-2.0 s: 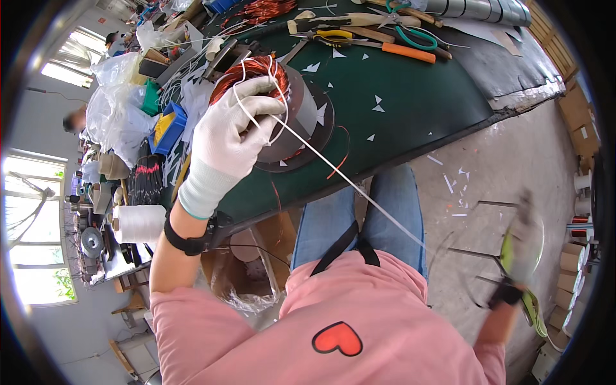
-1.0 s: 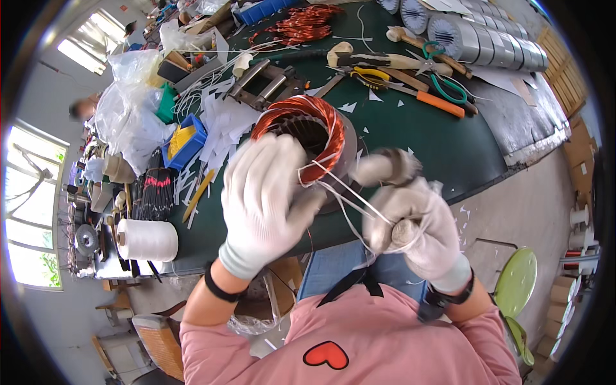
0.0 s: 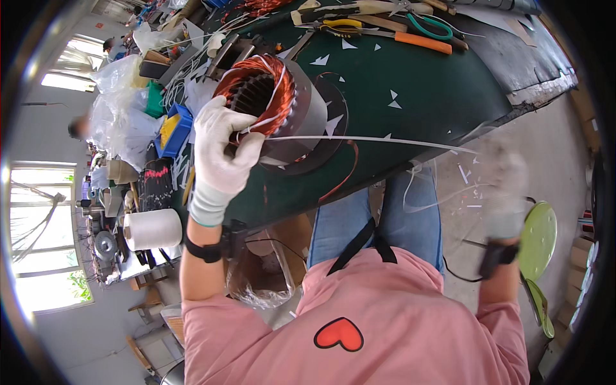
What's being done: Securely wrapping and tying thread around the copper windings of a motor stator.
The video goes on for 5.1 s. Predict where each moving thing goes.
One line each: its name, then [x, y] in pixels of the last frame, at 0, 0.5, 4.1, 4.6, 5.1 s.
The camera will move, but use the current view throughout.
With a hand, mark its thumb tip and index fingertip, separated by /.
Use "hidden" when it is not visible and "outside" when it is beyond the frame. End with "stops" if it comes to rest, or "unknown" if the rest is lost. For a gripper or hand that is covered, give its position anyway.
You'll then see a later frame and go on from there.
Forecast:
motor stator with copper windings: [272, 108] [284, 102] [278, 108] [279, 105] [292, 109]
white binding thread: [375, 140] [332, 143] [405, 151] [418, 129] [357, 170]
left hand: [261, 133]/[258, 122] [258, 96]/[265, 92] [280, 140]/[290, 130] [284, 136]/[293, 131] [272, 129]/[286, 121]
right hand: [475, 159]/[462, 152] [312, 171]/[292, 188] [546, 183]/[538, 164] [565, 196]/[562, 190] [489, 192]/[482, 189]

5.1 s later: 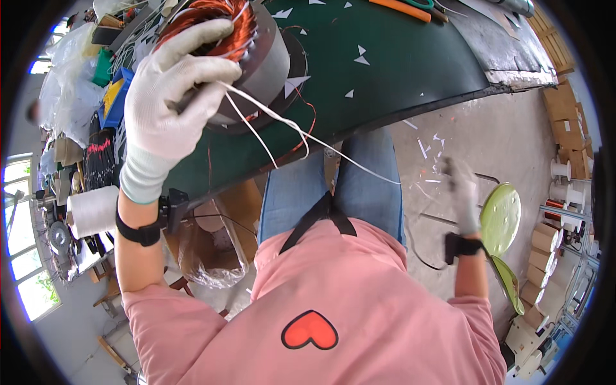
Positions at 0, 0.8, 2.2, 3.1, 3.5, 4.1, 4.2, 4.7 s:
motor stator with copper windings: [234, 56] [231, 52] [253, 56] [233, 71] [193, 63] [205, 39] [205, 39] [193, 41]
white binding thread: [308, 137] [313, 172] [281, 237] [258, 220] [303, 200] [263, 104] [236, 107] [227, 110]
green chair: [499, 231] [499, 231] [530, 209] [519, 139] stops
thin lacing needle: hidden hidden hidden hidden hidden [341, 32] [347, 32] [386, 33]
left hand: [209, 81]/[225, 69] [215, 93]/[221, 81] [220, 75]/[211, 70] [161, 106]/[173, 94] [166, 109]/[174, 96] [200, 97]/[208, 88] [275, 182]/[295, 171] [222, 100]/[221, 71]
right hand: [453, 163]/[444, 160] [501, 201]/[496, 189] [539, 268]/[534, 264] [516, 294]/[521, 293] [510, 275]/[507, 273] [335, 85]/[305, 104] [268, 96]/[255, 116] [240, 140]/[238, 162]

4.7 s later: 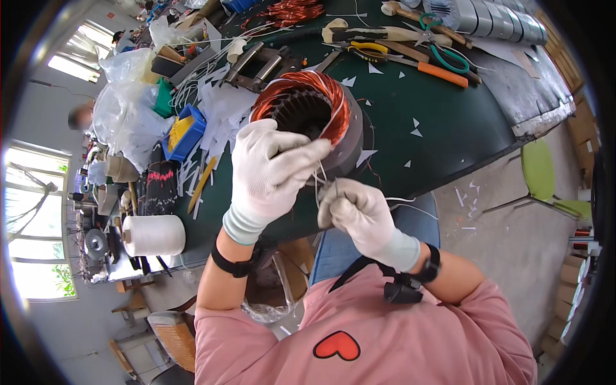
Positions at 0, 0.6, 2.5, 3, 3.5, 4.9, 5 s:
motor stator with copper windings: [310, 123] [322, 128] [380, 151] [354, 142] [322, 134] [324, 125] [326, 123]
white binding thread: [322, 177] [382, 158] [373, 207] [375, 205] [416, 157] [397, 155] [349, 183]
thin lacing needle: [445, 133] [479, 141] hidden hidden hidden [511, 149] [435, 163]
left hand: [313, 165]/[319, 144] [319, 150]/[309, 139] [314, 157]/[336, 148] [316, 159]/[326, 148] [308, 162]/[322, 153] [313, 148]/[306, 144] [308, 146]/[302, 140]
right hand: [339, 205]/[326, 218] [444, 182]/[415, 199] [436, 230]/[424, 215] [551, 282]/[553, 269] [512, 175]/[506, 167] [457, 187]/[438, 174] [450, 213]/[429, 196]

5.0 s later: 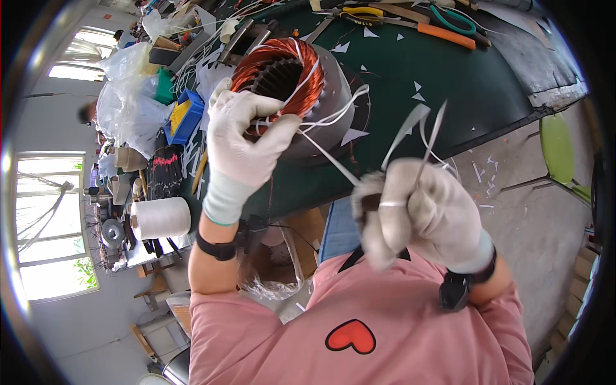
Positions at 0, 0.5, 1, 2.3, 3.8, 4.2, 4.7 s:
motor stator with copper windings: [292, 94] [282, 102] [283, 96] [288, 99] [293, 101] [288, 100] [271, 109]
white binding thread: [332, 159] [364, 123] [329, 121] [351, 161] [364, 157] [337, 157] [307, 167]
left hand: [287, 121]/[279, 115] [262, 118]/[265, 113] [264, 105]/[269, 98] [293, 132]/[302, 126] [291, 130]/[299, 120] [291, 132]/[302, 123] [339, 235]/[355, 227]
right hand: [454, 192]/[429, 171] [473, 166]/[456, 159] [302, 149]/[311, 151] [409, 167]/[392, 160] [549, 249]/[553, 237] [391, 165]/[373, 173] [449, 141]/[428, 133]

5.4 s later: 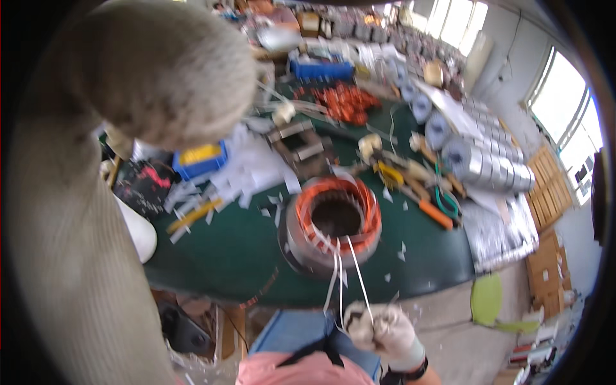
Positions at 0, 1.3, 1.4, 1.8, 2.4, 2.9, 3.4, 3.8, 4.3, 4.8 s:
motor stator with copper windings: [334, 223] [343, 209] [345, 209] [347, 219] [343, 218] [338, 221] [351, 224] [343, 221] [368, 235] [357, 221]
white binding thread: [354, 279] [357, 264] [360, 271] [340, 260] [376, 283] [367, 293] [354, 271] [339, 258] [367, 289] [349, 298]
thin lacing needle: hidden [444, 253] [446, 246] hidden hidden hidden [333, 268] [339, 258] hidden hidden
left hand: [97, 267]/[95, 132] [334, 252]/[350, 230] [334, 253]/[350, 233] [330, 263]/[343, 240] [344, 255]/[338, 241] [320, 258]/[323, 236] [327, 237]/[339, 229] [328, 219]/[336, 214] [360, 259]/[371, 257] [352, 250]/[363, 246]
right hand: [386, 326]/[359, 338] [433, 273]/[395, 285] [440, 260]/[396, 276] [325, 300]/[324, 299] [422, 310]/[399, 324] [476, 331]/[465, 332] [339, 297]/[310, 294] [335, 272]/[331, 277] [425, 364]/[426, 347] [470, 354]/[471, 345]

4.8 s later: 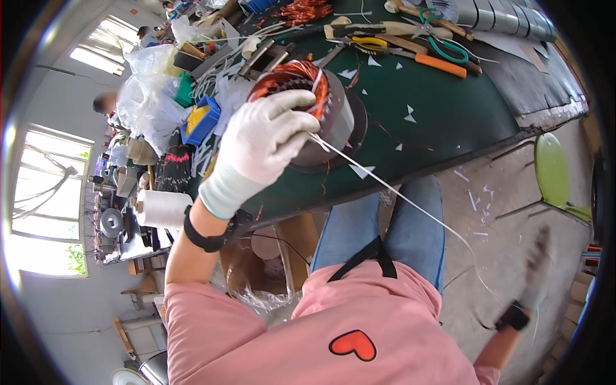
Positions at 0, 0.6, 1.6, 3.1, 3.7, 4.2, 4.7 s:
motor stator with copper windings: [303, 108] [301, 121] [302, 115] stops
white binding thread: [399, 195] [327, 167] [357, 170] [325, 142] [352, 169] [344, 176] [363, 172]
left hand: [303, 135]/[312, 127] [343, 221]/[353, 210] [306, 135]/[295, 133] [292, 111]/[309, 99] [340, 228]/[349, 225] [306, 255]/[309, 250] [316, 260]/[320, 254]
right hand: [542, 251]/[543, 238] [390, 141]/[379, 149] [398, 194]/[391, 210] [346, 183]/[337, 170] [498, 278]/[488, 273] [468, 160]/[445, 158] [406, 144]/[393, 132]

